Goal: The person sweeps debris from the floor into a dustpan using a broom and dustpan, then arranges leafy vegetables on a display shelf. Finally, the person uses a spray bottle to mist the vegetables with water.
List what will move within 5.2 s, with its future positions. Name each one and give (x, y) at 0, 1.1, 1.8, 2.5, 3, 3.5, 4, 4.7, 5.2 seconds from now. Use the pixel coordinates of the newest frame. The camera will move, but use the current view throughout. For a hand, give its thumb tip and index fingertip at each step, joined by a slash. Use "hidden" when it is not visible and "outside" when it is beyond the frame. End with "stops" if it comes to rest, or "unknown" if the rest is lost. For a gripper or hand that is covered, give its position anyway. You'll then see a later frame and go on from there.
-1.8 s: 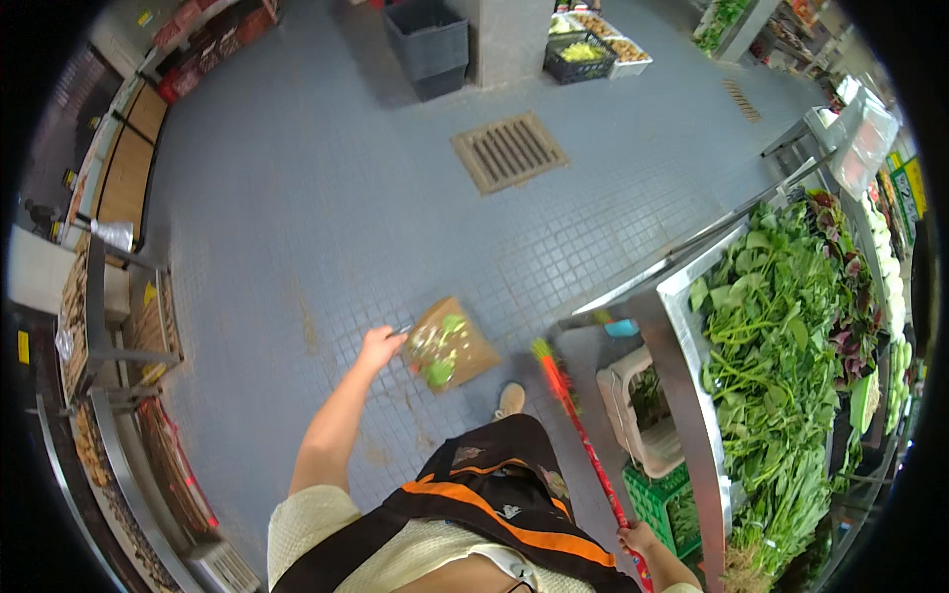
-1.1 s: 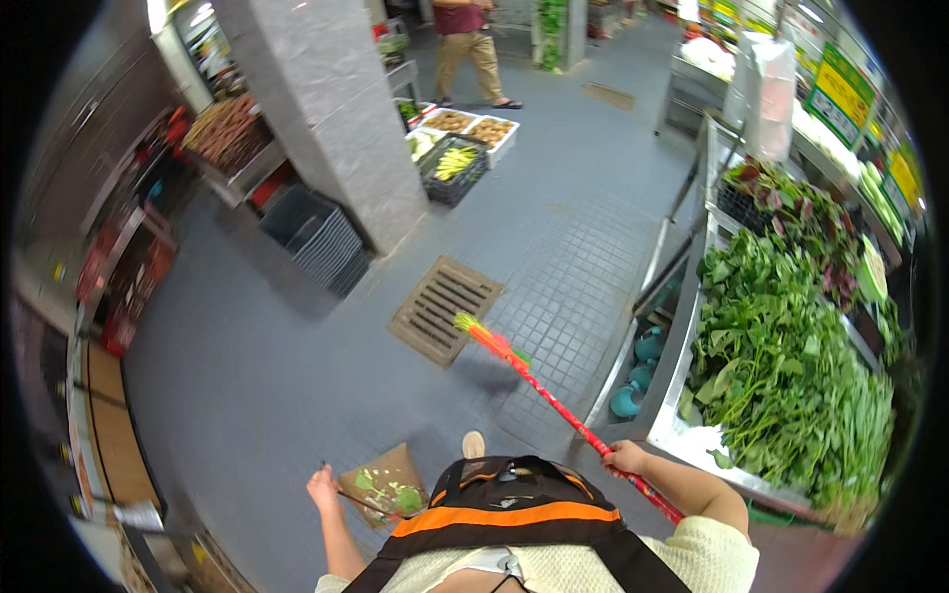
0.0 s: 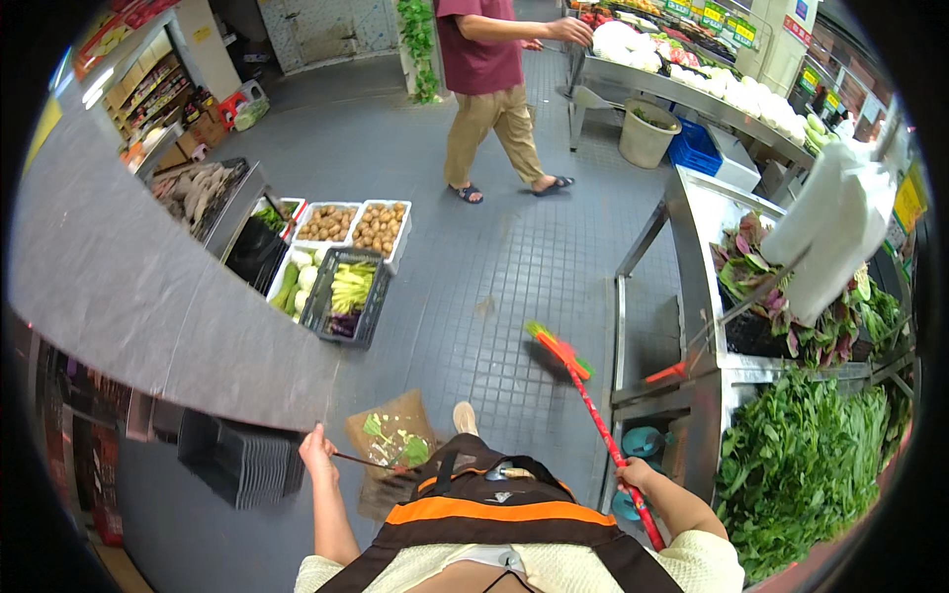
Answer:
red broom with orange and green head: (596, 420) (577, 203) (601, 135) (596, 110) (604, 113) (604, 144) (605, 142) (590, 130) (556, 128)
brown long-handled dustpan: (393, 434) (466, 155) (520, 121) (534, 93) (547, 105) (547, 111) (545, 110) (539, 113) (549, 118)
left hand: (318, 425)/(320, 444) (415, 133)/(413, 140) (479, 95)/(476, 99) (516, 86)/(513, 86) (522, 95)/(519, 94) (533, 107)/(528, 109) (535, 108)/(532, 109) (532, 112)/(525, 117) (552, 117)/(545, 122)
right hand: (613, 472)/(617, 475) (589, 232)/(590, 236) (594, 140)/(594, 142) (589, 113)/(589, 118) (603, 111)/(602, 113) (598, 137)/(600, 141) (602, 143)/(603, 141) (584, 134)/(591, 129) (546, 124)/(554, 127)

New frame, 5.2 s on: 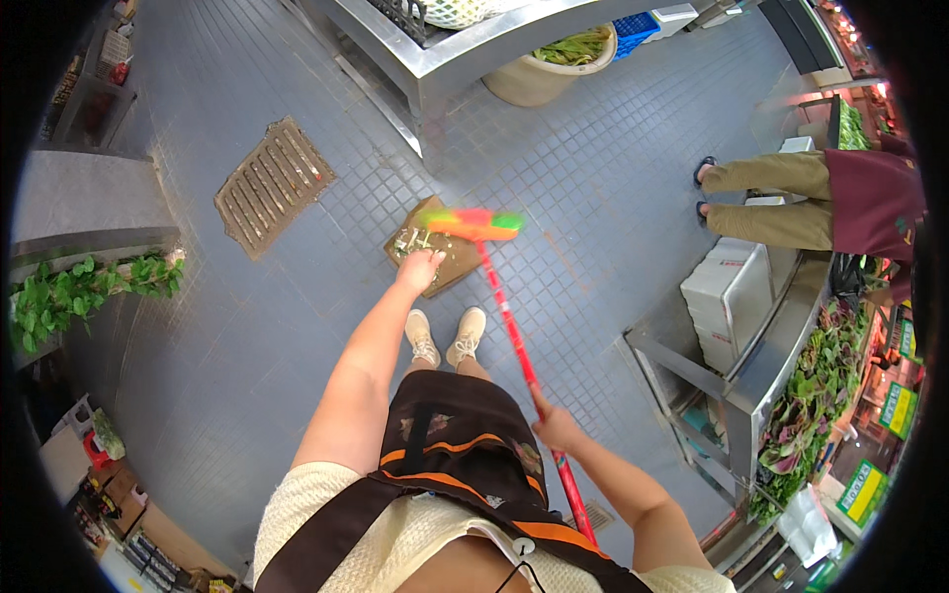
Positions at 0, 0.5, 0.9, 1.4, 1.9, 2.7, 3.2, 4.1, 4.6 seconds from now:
red broom with orange and green head: (519, 348) (507, 348) (504, 387) (576, 476) (576, 477) (543, 479) (589, 488) (664, 405) hidden
brown long-handled dustpan: (432, 248) (424, 273) (431, 304) (453, 317) (492, 338) (470, 304) (639, 372) (793, 257) (795, 220)
left hand: (444, 254)/(433, 265) (410, 280)/(403, 287) (387, 282)/(382, 272) (395, 328)/(388, 328) (452, 294)/(443, 287) (420, 283)/(416, 286) (564, 304)/(554, 313) (722, 253)/(715, 250) (735, 221)/(728, 218)
right hand: (538, 425)/(535, 384) (514, 415)/(519, 376) (499, 459)/(513, 426) (553, 499)/(555, 492) (547, 503)/(555, 496) (511, 503)/(508, 506) (556, 521)/(555, 523) (657, 445)/(654, 449) (710, 409)/(707, 412)

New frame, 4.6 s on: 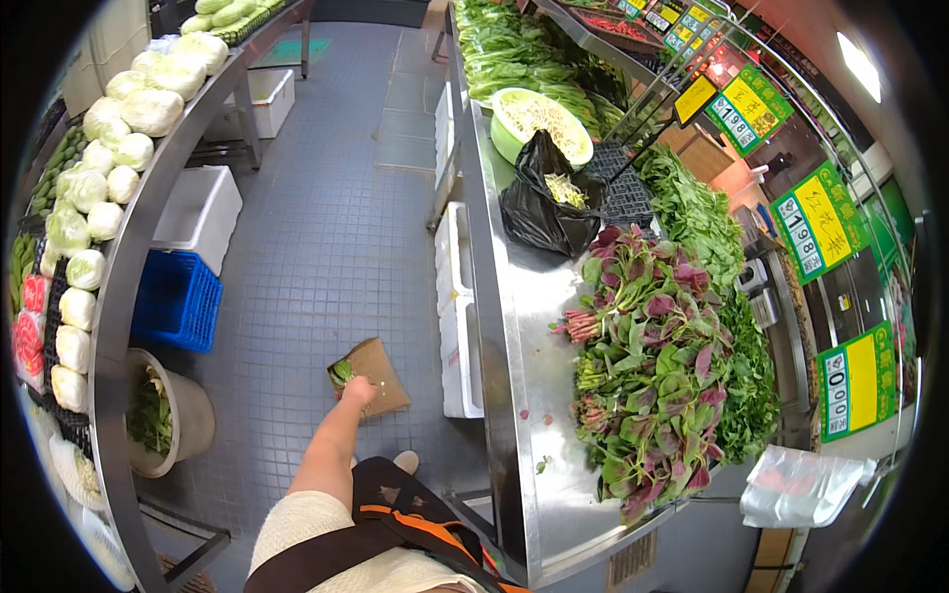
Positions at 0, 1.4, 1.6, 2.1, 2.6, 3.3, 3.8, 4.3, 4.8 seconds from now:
red broom with orange and green head: hidden outside outside outside outside (436, 587) (434, 573) outside outside
brown long-handled dustpan: (371, 377) (600, 408) (600, 408) (600, 408) (600, 408) (600, 408) (390, 334) outside outside
small green leaf scrap: (541, 466) (541, 466) (541, 466) (527, 422) (531, 401) hidden hidden hidden hidden
left hand: (377, 388)/(372, 386) (540, 428)/(545, 425) (538, 458)/(548, 458) (522, 417)/(525, 414) (521, 394)/(525, 392) (400, 379)/(400, 364) (359, 384)/(353, 383) (375, 417)/(363, 419) (419, 486)/(405, 493)
right hand: (519, 572)/(521, 573) outside outside outside outside outside outside outside outside

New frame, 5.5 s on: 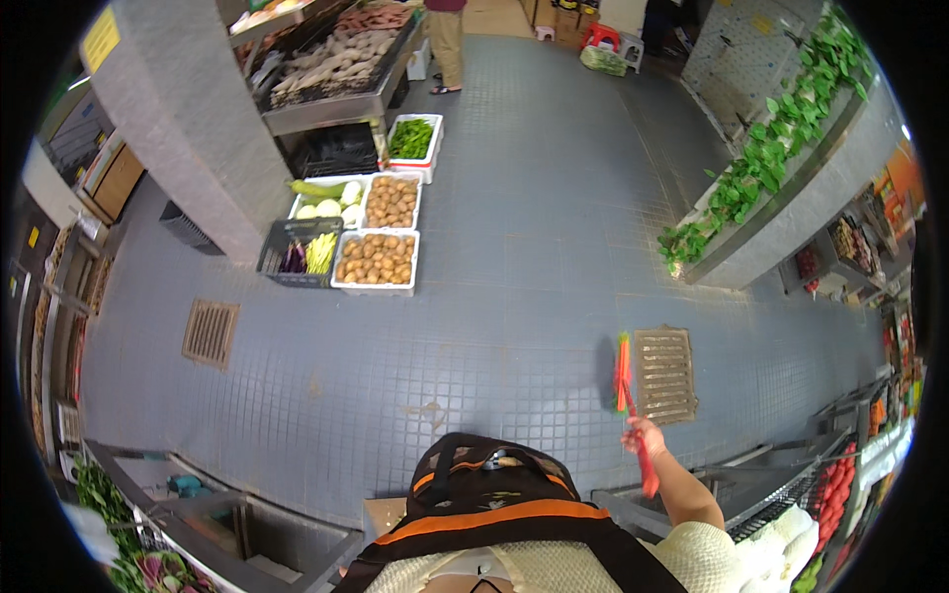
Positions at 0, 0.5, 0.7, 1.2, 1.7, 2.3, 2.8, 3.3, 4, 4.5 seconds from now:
red broom with orange and green head: (635, 423) (648, 399) (659, 397) (691, 316) (734, 234) (730, 241) (696, 213) stops
brown long-handled dustpan: (385, 516) (408, 387) (439, 277) (565, 147) (641, 177) (668, 223) (663, 208) (666, 217) stops
left hand: (334, 542)/(346, 548) (372, 342)/(380, 355) (443, 223)/(444, 235) (580, 88)/(574, 93) (666, 130)/(658, 130) (695, 177)/(690, 179) (700, 168)/(703, 169) (684, 135)/(680, 138) (693, 198)/(684, 202) (571, 339)/(561, 367)
right hand: (635, 427)/(631, 418) (667, 352)/(669, 355) (681, 335)/(681, 338) (726, 231)/(728, 230) (754, 136)/(755, 137) (749, 168)/(750, 168) (724, 153)/(725, 158) (668, 154)/(667, 163) (629, 192)/(628, 190) (493, 216)/(500, 213)

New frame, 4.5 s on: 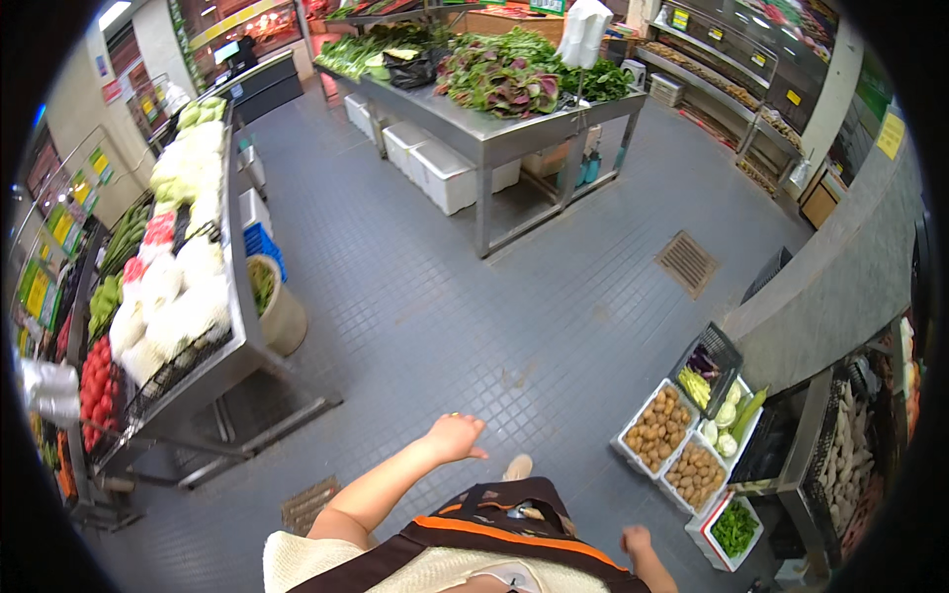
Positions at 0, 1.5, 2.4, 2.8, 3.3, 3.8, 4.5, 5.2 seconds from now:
left hand: (483, 460)/(473, 433) (608, 159)/(600, 160) (648, 111)/(643, 108) (635, 96)/(630, 94) (622, 91)/(619, 95) (604, 89)/(605, 92) (599, 74)/(602, 83) (598, 81)/(599, 83)
right hand: (625, 530)/(623, 538) (683, 246)/(682, 247) (710, 190)/(710, 192) (686, 129)/(686, 130) (619, 84)/(613, 81) (598, 79)/(591, 79) (603, 82)/(596, 82) (580, 77)/(567, 70)

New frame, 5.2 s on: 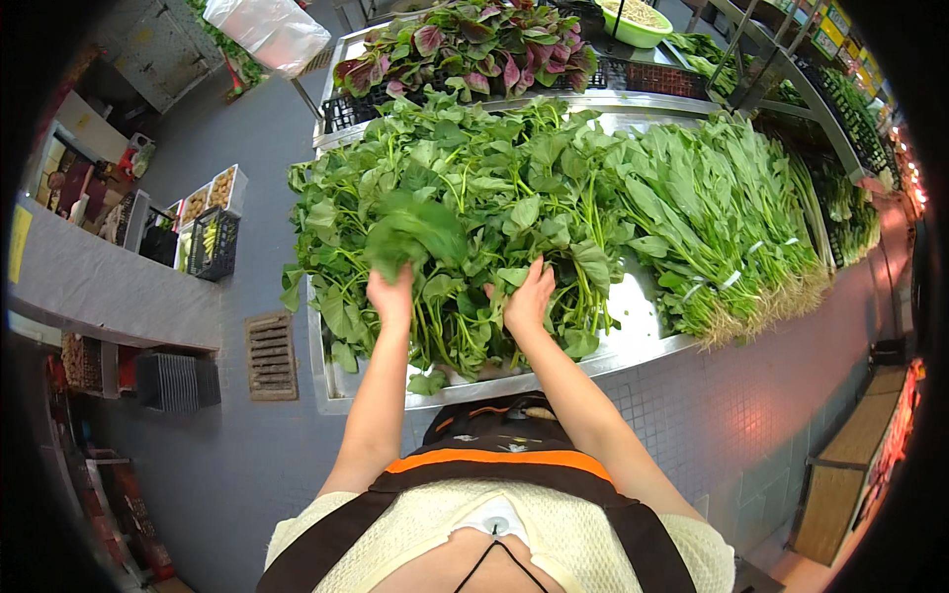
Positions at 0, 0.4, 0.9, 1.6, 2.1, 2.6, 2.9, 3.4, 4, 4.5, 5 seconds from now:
handful of leafy greens: (412, 237) (454, 237) (478, 214) (478, 214) (478, 214) hidden hidden hidden hidden hidden hidden
bunch of long-stemmed leafy greens: (581, 252) (581, 252) (581, 252) (615, 206) (634, 152) (491, 209) (491, 232) stops
left hand: (406, 270)/(388, 256) (442, 263)/(399, 255) (523, 296)/(515, 246) (507, 275)/(508, 230) (489, 291)/(482, 255) (441, 298)/(410, 275) (511, 283)/(488, 239) (523, 271)/(496, 230) (512, 452)/(516, 438) (371, 449)/(364, 454) (374, 517)/(371, 511)
right hand: (501, 287)/(544, 261) (478, 271)/(489, 240) (574, 262)/(596, 239) (622, 241)/(643, 202) (613, 195)/(635, 145) (493, 271)/(513, 219) (576, 233)/(583, 215) (563, 248)/(559, 237) (659, 403)/(661, 394) (529, 507)/(532, 506) (500, 524)/(505, 518)

